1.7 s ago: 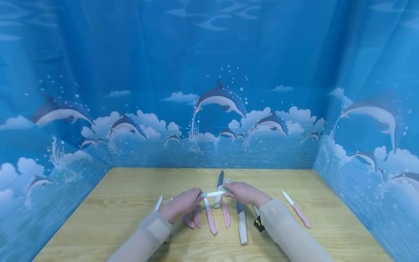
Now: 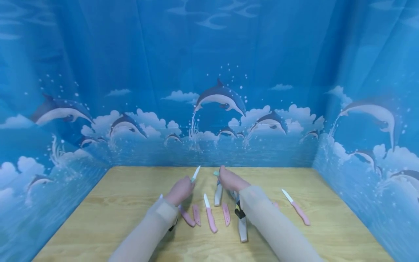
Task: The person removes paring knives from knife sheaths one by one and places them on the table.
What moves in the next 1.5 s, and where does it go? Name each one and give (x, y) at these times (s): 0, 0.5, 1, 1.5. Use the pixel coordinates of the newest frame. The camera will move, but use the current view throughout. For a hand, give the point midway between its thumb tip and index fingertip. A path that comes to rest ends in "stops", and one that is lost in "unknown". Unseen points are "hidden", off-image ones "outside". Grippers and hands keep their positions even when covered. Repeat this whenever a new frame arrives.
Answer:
green knife sheath: (217, 174) (208, 174) (203, 183) (204, 183)
right hand: (219, 171) (209, 178) (203, 183) (205, 187)

